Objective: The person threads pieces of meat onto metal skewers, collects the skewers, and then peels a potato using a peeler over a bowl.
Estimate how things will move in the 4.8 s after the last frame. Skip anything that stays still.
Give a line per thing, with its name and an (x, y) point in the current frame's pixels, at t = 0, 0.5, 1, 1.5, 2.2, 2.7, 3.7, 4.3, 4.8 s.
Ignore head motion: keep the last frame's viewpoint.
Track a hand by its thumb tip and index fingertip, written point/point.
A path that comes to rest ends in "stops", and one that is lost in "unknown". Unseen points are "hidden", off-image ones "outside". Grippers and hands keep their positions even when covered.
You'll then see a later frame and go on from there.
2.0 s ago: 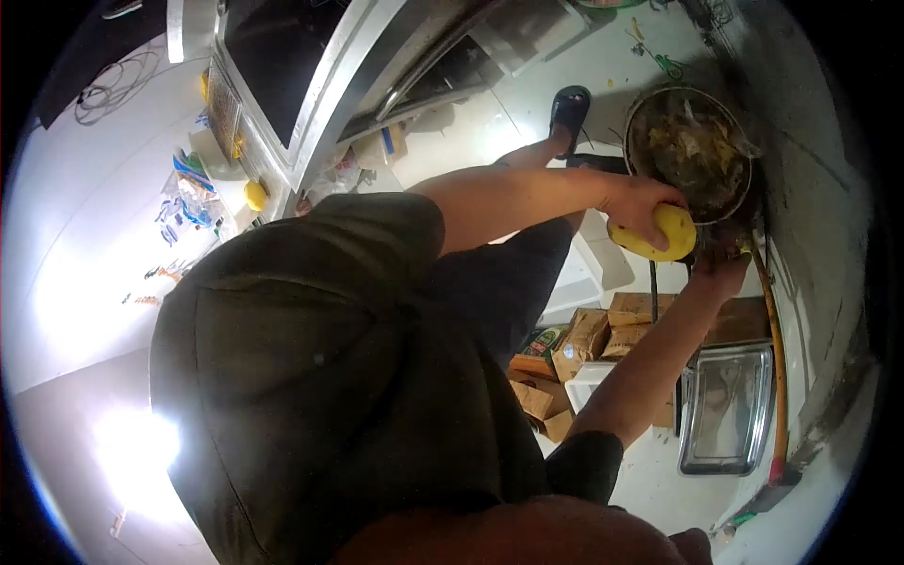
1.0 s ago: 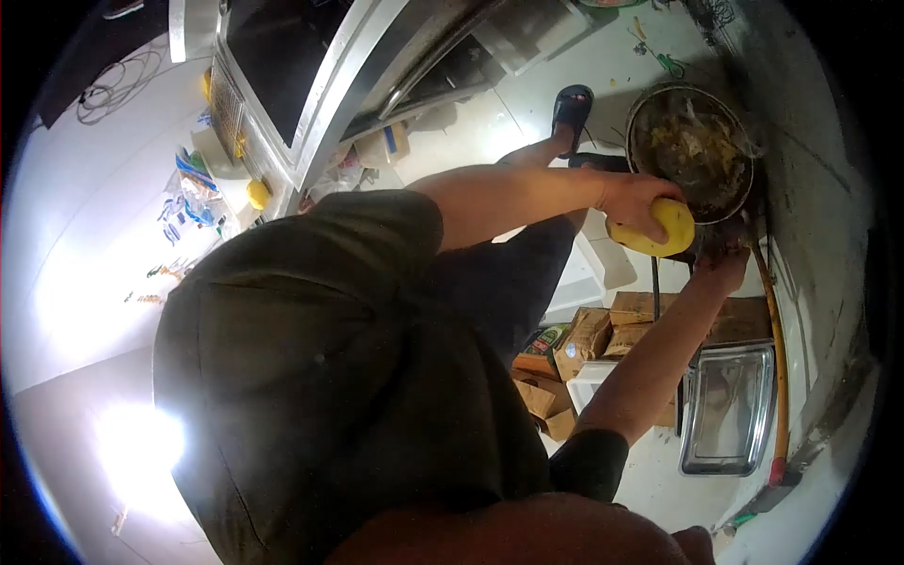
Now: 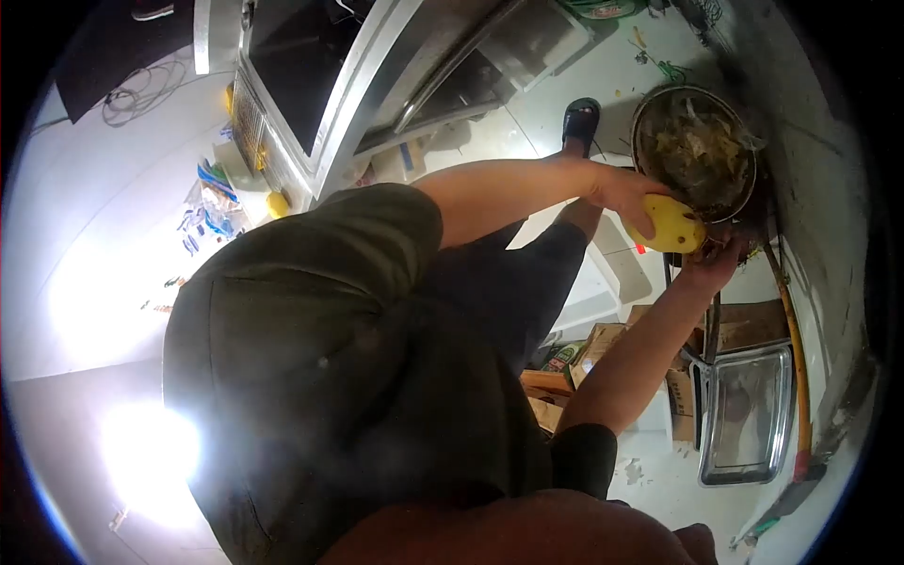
large peeled yellow potato: (668, 225) (668, 229) (672, 214) (670, 216) (665, 204) (664, 200) (648, 205) stops
metal vegetable peeler: (710, 246) (712, 245) (717, 236) (708, 235) (721, 241) (705, 232) (735, 225) (707, 229) (703, 222)
left hand: (652, 237)/(673, 206) (647, 251)/(674, 217) (652, 234)/(684, 199) (650, 229)/(679, 199) (651, 227)/(663, 187) (654, 226)/(658, 192) (653, 218)/(663, 200) (659, 207)/(668, 192) (648, 209)/(667, 199)
right hand: (741, 233)/(730, 225) (755, 234)/(743, 223) (762, 219)/(747, 202) (747, 211)/(741, 209) (729, 211)/(752, 222) (719, 217)/(744, 220) (757, 218)/(766, 232) (748, 225)/(740, 219) (728, 203)/(726, 210)

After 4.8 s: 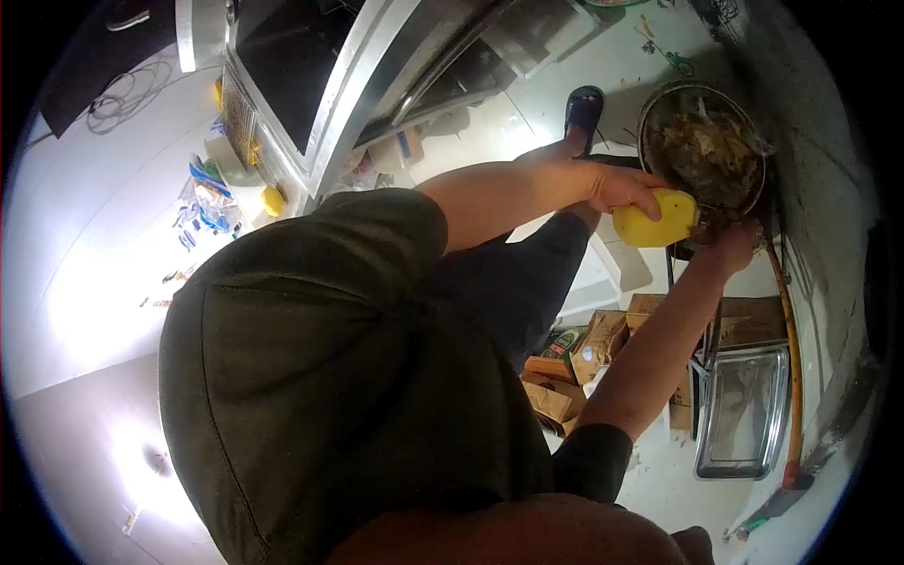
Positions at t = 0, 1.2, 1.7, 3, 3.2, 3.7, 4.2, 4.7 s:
metal vegetable peeler: (709, 226) (717, 243) (694, 234) (702, 233) (713, 237) (716, 248) (721, 240) (706, 240)
left hand: (657, 219)/(676, 207) (677, 207)/(685, 207) (668, 238)/(683, 209) (668, 227)/(682, 212) (663, 244)/(680, 216) (662, 232)/(682, 208) (659, 231)/(678, 221) (659, 204)/(675, 209)
right hand: (735, 210)/(733, 215) (741, 245)/(736, 230) (754, 226)/(737, 221) (758, 233)/(743, 219) (752, 224)/(746, 220) (746, 230)/(746, 228) (746, 229)/(746, 223) (753, 234)/(739, 220)

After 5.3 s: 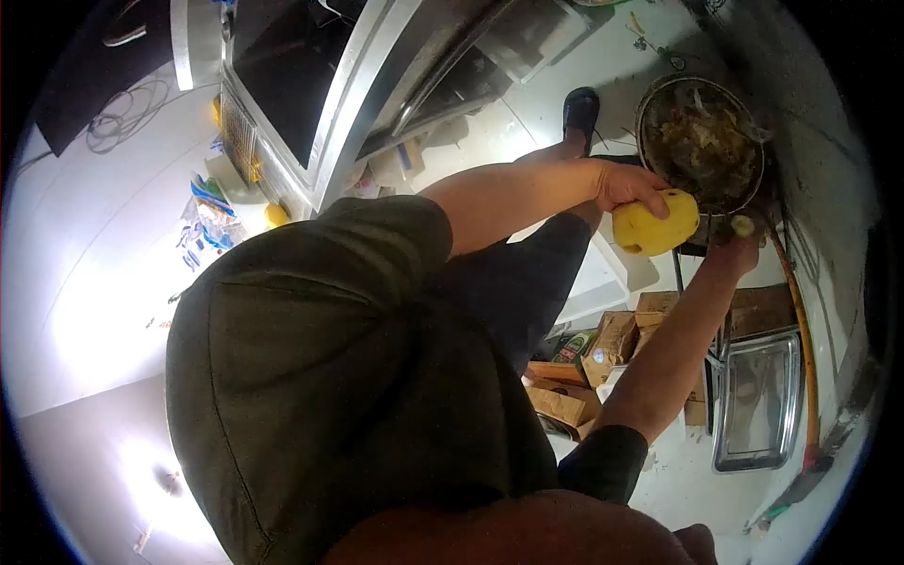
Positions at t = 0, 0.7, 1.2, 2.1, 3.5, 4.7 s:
large peeled yellow potato: (655, 223) (652, 222) (657, 220) (657, 212) (660, 217) (666, 200)
metal vegetable peeler: (730, 232) (706, 231) (703, 228) (723, 233) (725, 239) (683, 223)
left hand: (664, 217)/(681, 216) (662, 209)/(671, 217) (665, 207)/(679, 208) (662, 182)/(673, 208) (678, 188)/(683, 199) (681, 169)/(693, 194)
right hand: (754, 214)/(748, 211) (749, 221)/(740, 217) (749, 222)/(736, 217) (749, 222)/(747, 222) (756, 228)/(751, 225) (730, 209)/(738, 210)

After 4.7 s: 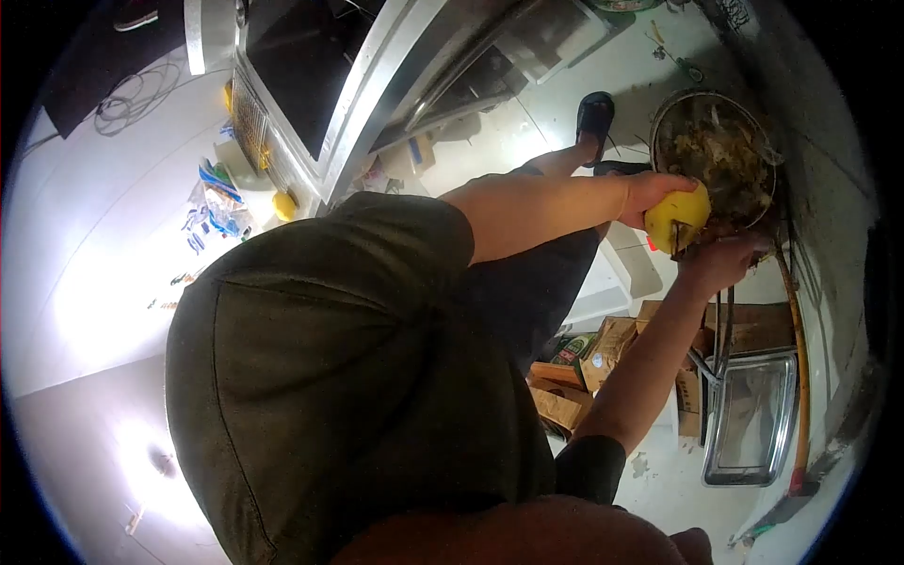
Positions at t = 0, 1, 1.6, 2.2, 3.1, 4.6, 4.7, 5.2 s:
large peeled yellow potato: (677, 216) (668, 217) (678, 223) (679, 222) (677, 223) (672, 214) (675, 209) (696, 218)
metal vegetable peeler: (691, 239) (742, 253) (693, 234) (727, 249) (729, 256) (771, 245) (766, 251) (778, 251)
left hand: (693, 187)/(703, 212) (683, 184)/(692, 208) (700, 197)/(706, 220) (692, 195)/(699, 214) (691, 195)/(696, 210) (683, 181)/(690, 204) (685, 179)/(692, 202) (703, 203)/(709, 207)
right hand: (738, 230)/(746, 230) (750, 223)/(758, 235) (735, 217)/(757, 226) (746, 219)/(765, 232) (751, 228)/(772, 234) (759, 226)/(778, 236) (775, 230)/(792, 245) (798, 249)/(810, 266)

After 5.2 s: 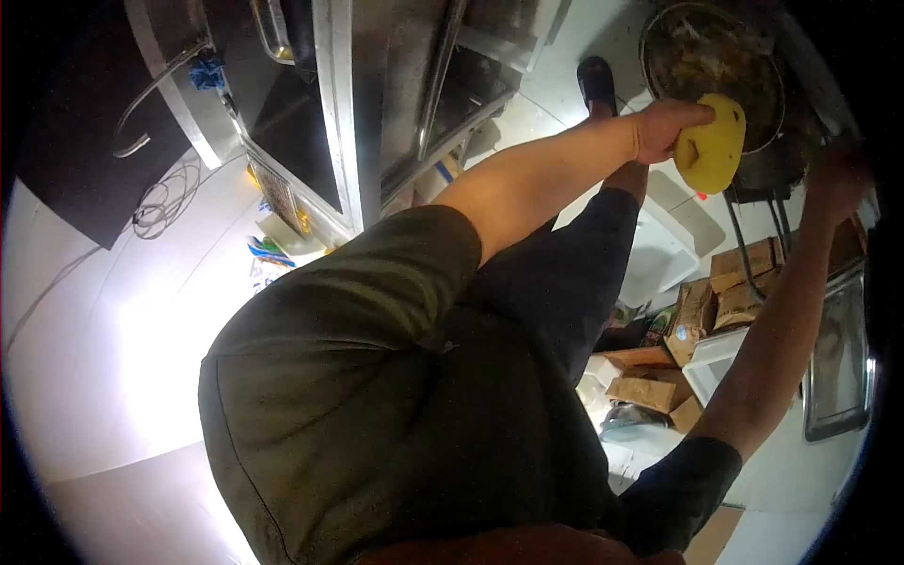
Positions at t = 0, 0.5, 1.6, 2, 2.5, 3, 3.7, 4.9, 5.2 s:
large peeled yellow potato: (710, 143) (704, 133) (701, 162) (701, 162) (707, 158) (705, 172) (703, 176) (703, 174) (706, 167)
metal vegetable peeler: (811, 148) (841, 176) (790, 163) (794, 162) (725, 190) (743, 164) (770, 176) (769, 187) (732, 180)
left hand: (709, 123)/(719, 125) (696, 92)/(718, 112) (705, 129)/(717, 134) (703, 124)/(716, 133) (708, 119)/(724, 139) (707, 126)/(727, 153) (713, 146)/(722, 149) (712, 135)/(728, 158) (709, 124)/(730, 147)

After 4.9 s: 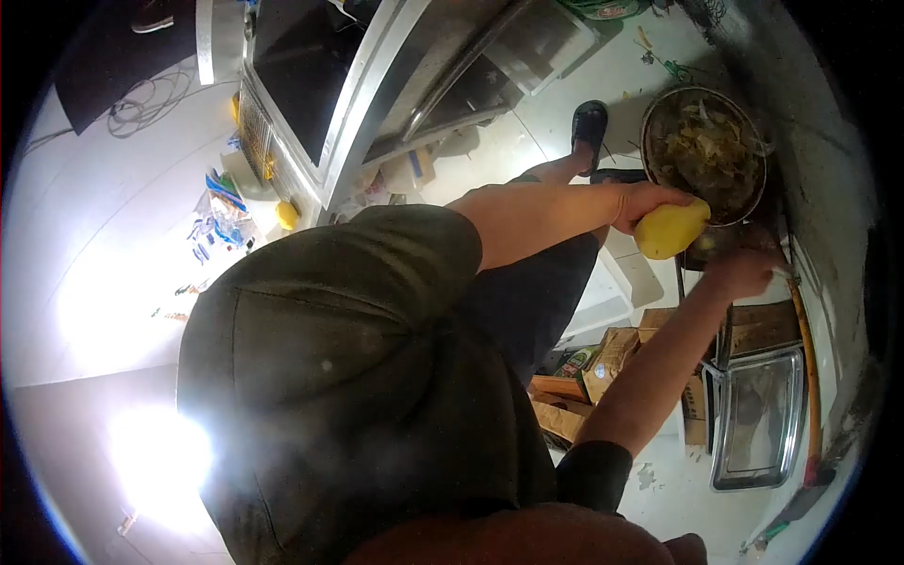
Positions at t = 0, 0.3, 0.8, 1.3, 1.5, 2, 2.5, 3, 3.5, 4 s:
metal vegetable peeler: (723, 257) (691, 242) (681, 244) (735, 251) (726, 254) (727, 253) (735, 257) (745, 253) (732, 253) (715, 248)
left hand: (690, 199)/(697, 221) (691, 189)/(701, 213) (689, 190)/(699, 215) (681, 179)/(693, 204) (681, 178)/(694, 201) (684, 198)/(691, 218) (680, 208)/(687, 222) (688, 204)/(691, 220) (681, 194)/(687, 214) (686, 194)/(696, 212)
right hand: (764, 244)/(764, 239) (738, 233)/(742, 230) (744, 229)/(740, 222) (759, 264)/(754, 243) (758, 261)/(749, 244) (763, 246)/(757, 240) (765, 237)/(758, 235) (758, 235)/(758, 246) (759, 245)/(757, 237) (769, 248)/(755, 236)

